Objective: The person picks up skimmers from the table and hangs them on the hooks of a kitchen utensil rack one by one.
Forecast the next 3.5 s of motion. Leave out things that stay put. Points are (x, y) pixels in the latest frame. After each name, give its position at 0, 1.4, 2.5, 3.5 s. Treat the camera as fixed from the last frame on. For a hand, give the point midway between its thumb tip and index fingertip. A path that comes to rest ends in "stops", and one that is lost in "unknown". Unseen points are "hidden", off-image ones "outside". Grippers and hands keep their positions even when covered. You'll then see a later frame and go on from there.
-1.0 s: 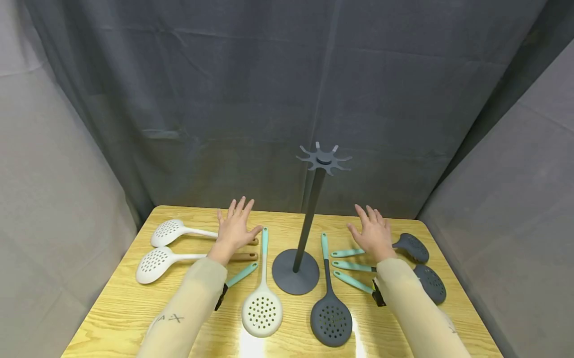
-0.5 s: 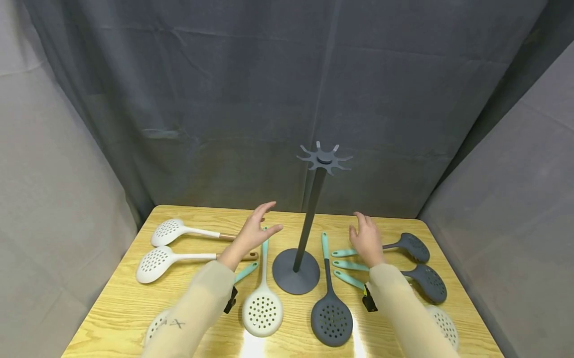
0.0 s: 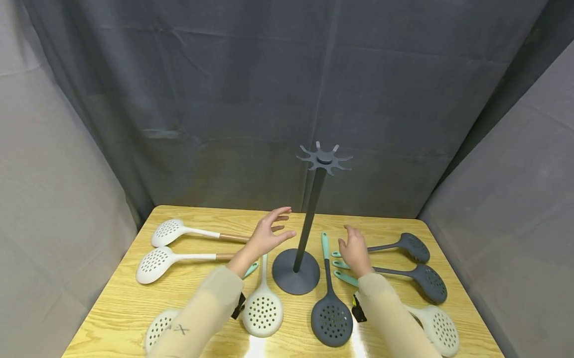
dark gray skimmer with mint handle: (330, 295) (330, 295) (330, 295) (342, 270)
left hand: (301, 220) (315, 237) stops
right hand: (349, 231) (334, 261) (335, 263) (343, 235)

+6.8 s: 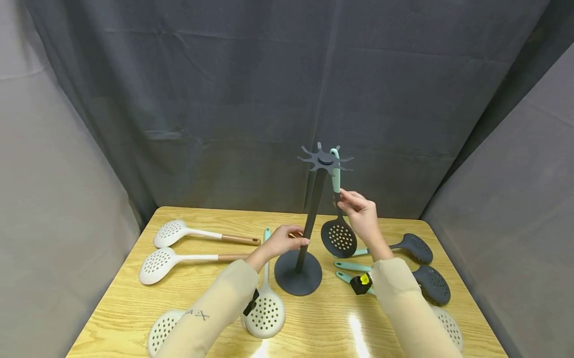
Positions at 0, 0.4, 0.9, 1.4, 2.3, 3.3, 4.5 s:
dark gray skimmer with mint handle: (340, 213) (329, 210) (323, 209) stops
right hand: (345, 196) (338, 196) (334, 196) (332, 197) (336, 201) (356, 245) (360, 280)

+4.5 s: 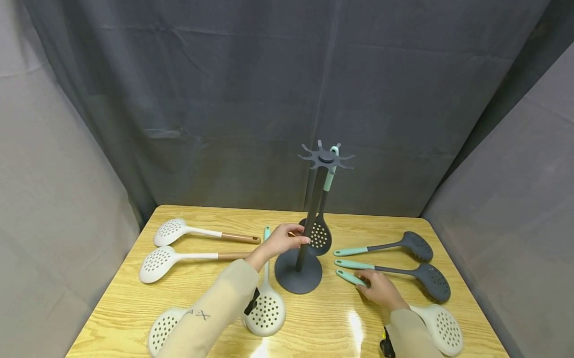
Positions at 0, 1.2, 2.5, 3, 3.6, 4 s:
white skimmer with mint handle: (404, 304) (404, 303) (387, 264) (379, 243) (372, 220) (369, 217)
right hand: (361, 278) (363, 276) (365, 227) (371, 205) (369, 183) (366, 179)

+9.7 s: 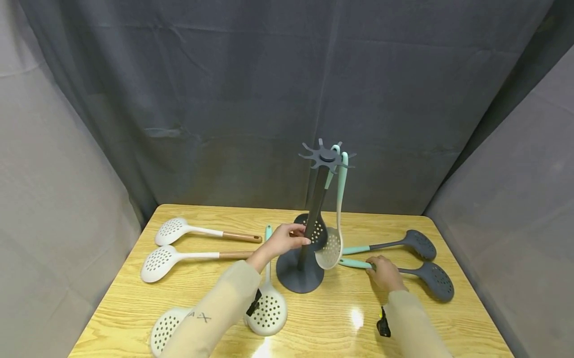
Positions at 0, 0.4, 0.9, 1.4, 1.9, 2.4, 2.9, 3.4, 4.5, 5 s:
dark gray skimmer with mint handle: (404, 271) (404, 271) (404, 272) (405, 269) (400, 260) (395, 251) (392, 242) (390, 229) (373, 222) (365, 223)
right hand: (372, 264) (372, 264) (372, 265) (375, 260) (378, 246) (378, 229) (380, 218) (381, 206) (371, 200) (364, 202)

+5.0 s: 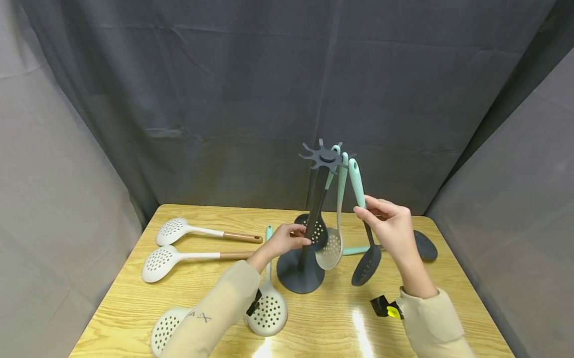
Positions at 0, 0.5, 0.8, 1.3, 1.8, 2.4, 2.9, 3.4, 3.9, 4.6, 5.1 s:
dark gray skimmer with mint handle: (366, 224) (360, 225) (353, 225) (348, 224) (344, 223) (342, 222) stops
right hand: (364, 203) (356, 203) (352, 203) (348, 204) (345, 203) (343, 204) (343, 205) (343, 204) (364, 196) (362, 219) (362, 236)

